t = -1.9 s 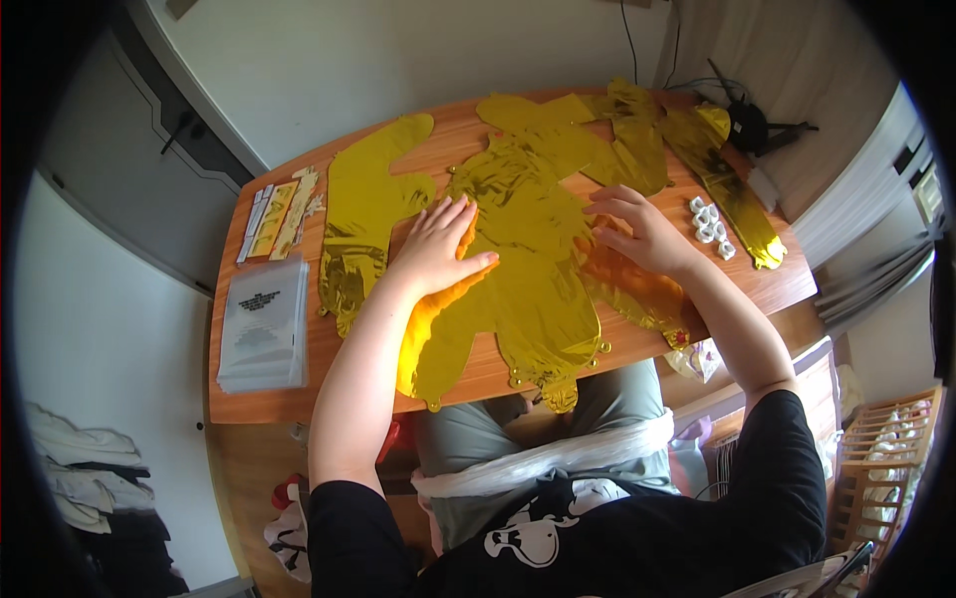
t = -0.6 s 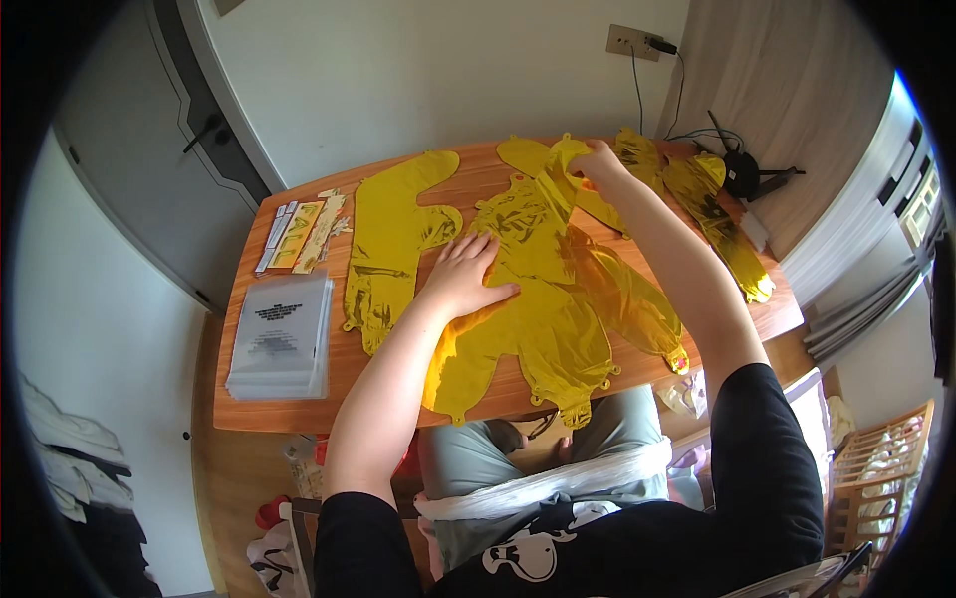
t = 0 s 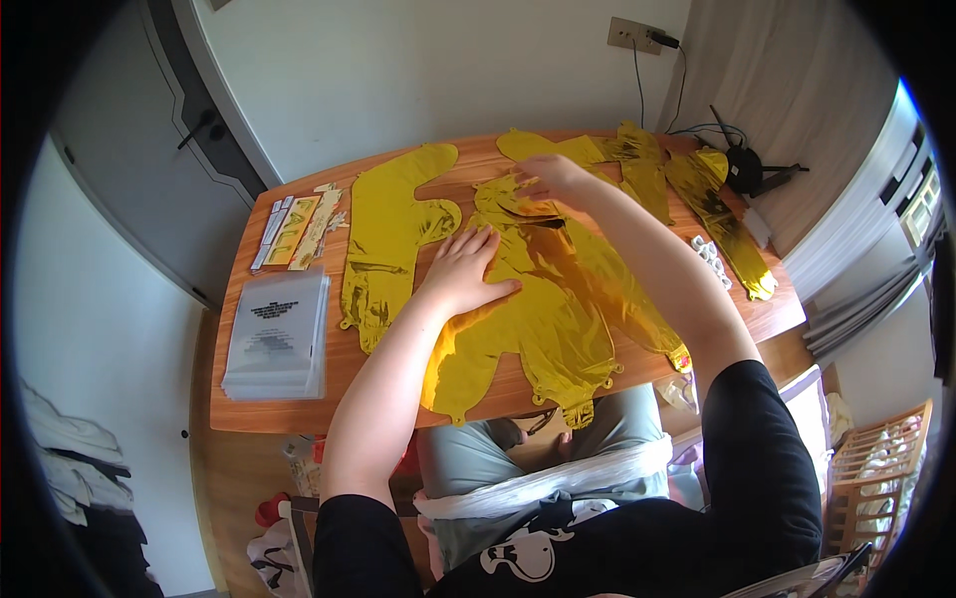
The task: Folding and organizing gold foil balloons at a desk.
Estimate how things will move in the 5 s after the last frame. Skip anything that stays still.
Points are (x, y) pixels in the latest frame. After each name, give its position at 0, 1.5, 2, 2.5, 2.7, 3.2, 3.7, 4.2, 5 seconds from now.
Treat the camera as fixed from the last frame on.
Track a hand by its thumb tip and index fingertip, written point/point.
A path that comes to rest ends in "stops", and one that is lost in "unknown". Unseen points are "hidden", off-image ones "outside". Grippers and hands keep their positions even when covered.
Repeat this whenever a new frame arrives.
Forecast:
right hand: (514, 165)/(513, 164) (520, 203)/(524, 178) (518, 204)/(524, 173) (518, 196)/(528, 162) (567, 195)/(574, 169) (657, 327)/(668, 283) (656, 282)/(644, 273) (576, 307)/(565, 302) (558, 269)/(556, 242)

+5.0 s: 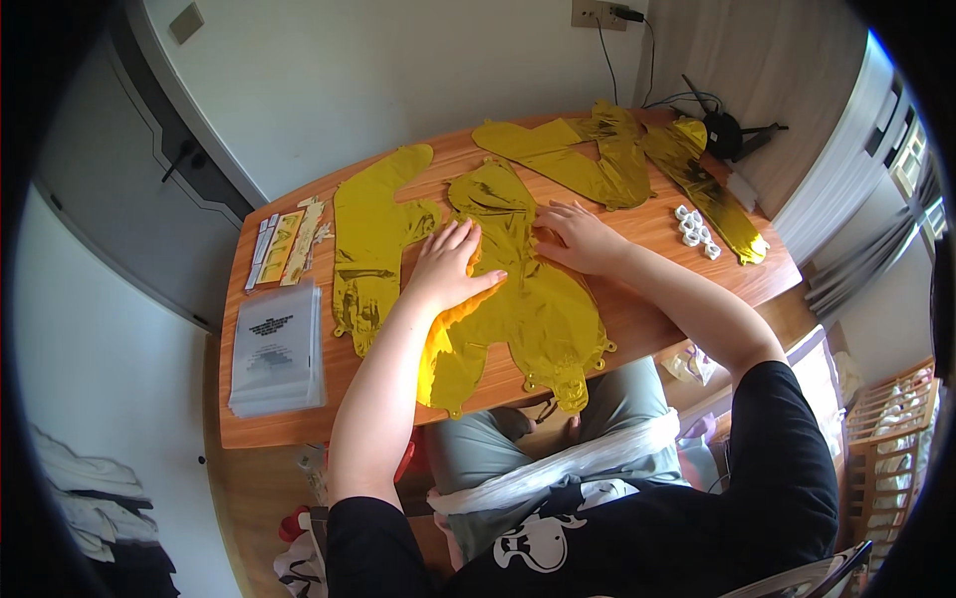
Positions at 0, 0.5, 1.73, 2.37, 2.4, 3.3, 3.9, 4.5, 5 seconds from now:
left hand: (505, 275)/(473, 223) (498, 274)/(473, 220) (503, 193)/(504, 182) (523, 196)/(513, 187) (524, 197)/(514, 189) (521, 175)/(521, 158) (566, 322)/(572, 303) (496, 312)/(512, 282) (500, 332)/(513, 314)

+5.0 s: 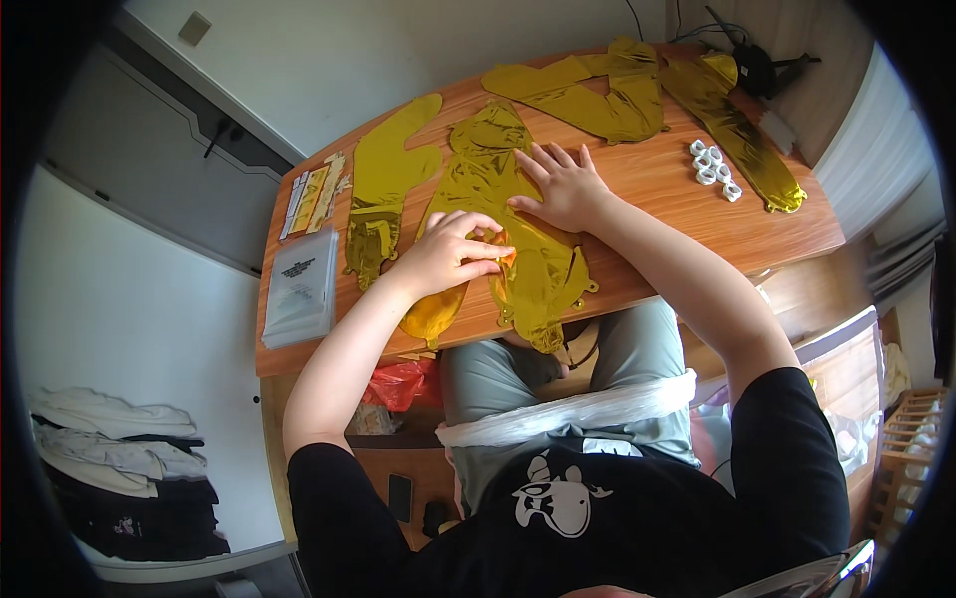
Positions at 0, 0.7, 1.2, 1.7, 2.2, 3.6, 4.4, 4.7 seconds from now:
left hand: (493, 272)/(507, 254) (481, 263)/(517, 253) (527, 263)/(544, 218) (522, 277)/(518, 227) (518, 291)/(508, 220) (527, 563)/(530, 537) outside/(594, 557) outside

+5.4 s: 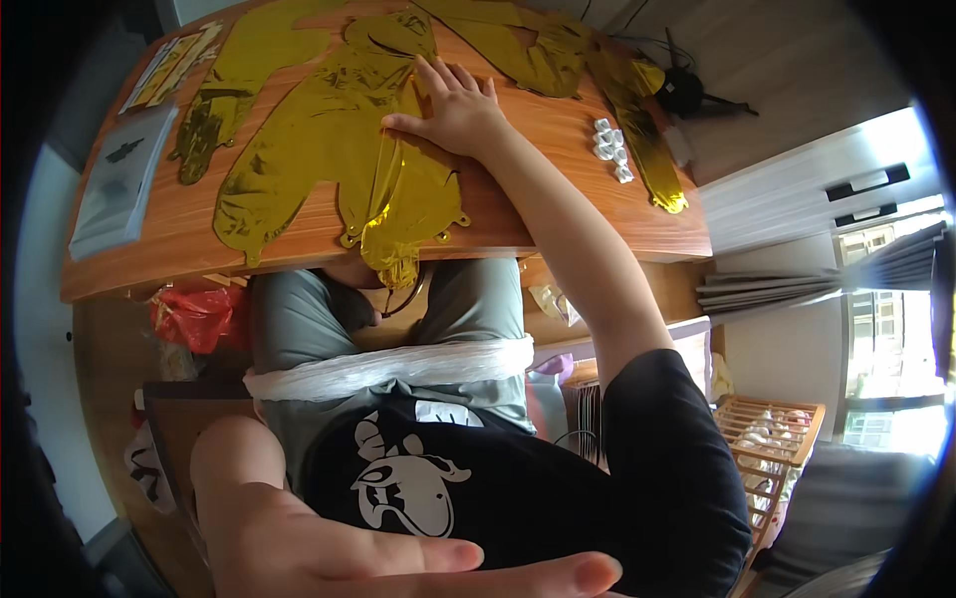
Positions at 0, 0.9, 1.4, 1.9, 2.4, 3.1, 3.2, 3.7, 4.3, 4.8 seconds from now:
gold foil letter balloon: (356, 147) (357, 144) (348, 144) (350, 139) (366, 125) (393, 148) (392, 147) (387, 144) (400, 144) (392, 130)

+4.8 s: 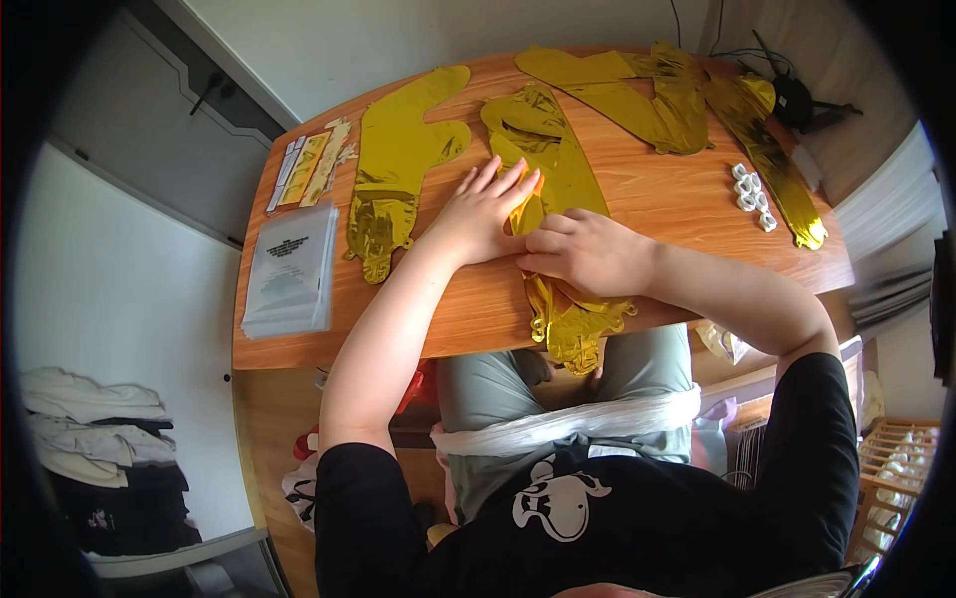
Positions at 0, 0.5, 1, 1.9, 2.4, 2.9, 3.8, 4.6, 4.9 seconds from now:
left hand: (533, 241)/(535, 173) (515, 188)/(519, 162) (497, 182)/(495, 148) (487, 116)/(472, 121) (485, 141)/(482, 135) (498, 166)/(488, 139) (510, 195)/(486, 133) (556, 230)/(546, 171) (556, 228)/(547, 167)
right hand: (559, 277)/(527, 264) (556, 285)/(522, 274) (552, 289)/(520, 279) (553, 292)/(519, 280) (551, 294)/(516, 280) (549, 295)/(517, 279) (549, 294)/(526, 278) (569, 209)/(556, 200) (586, 190)/(583, 187)

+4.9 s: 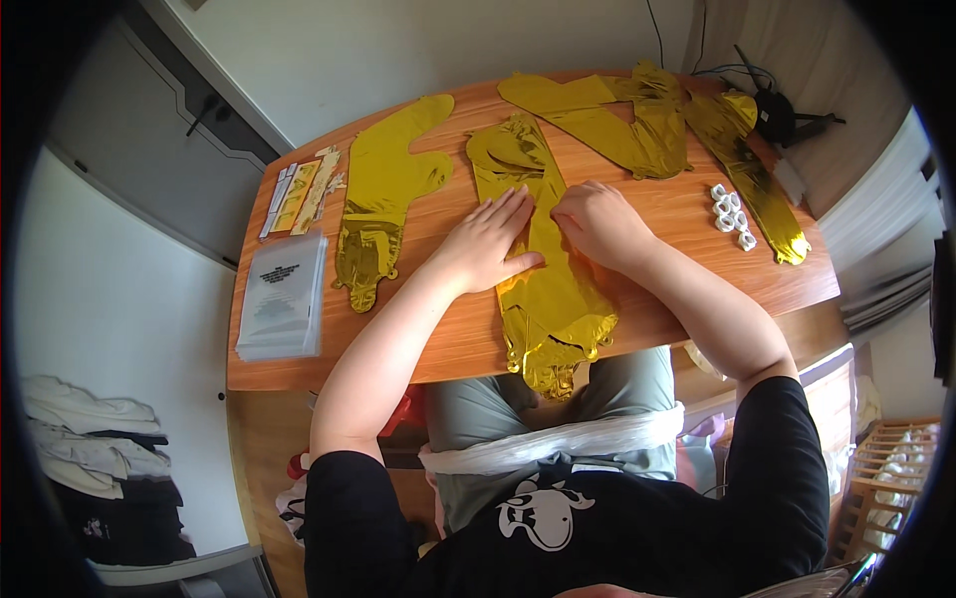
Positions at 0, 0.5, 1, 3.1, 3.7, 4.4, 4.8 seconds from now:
left hand: (537, 257)/(529, 197) (549, 281)/(541, 205) (550, 284)/(547, 202) (543, 263)/(540, 200) (542, 270)/(543, 202) unknown
right hand: (566, 219)/(564, 216) (574, 205)/(564, 194) (589, 275)/(593, 239) (555, 319)/(554, 284) (557, 316)/(563, 276) (562, 321)/(575, 263) (558, 335)/(568, 250)

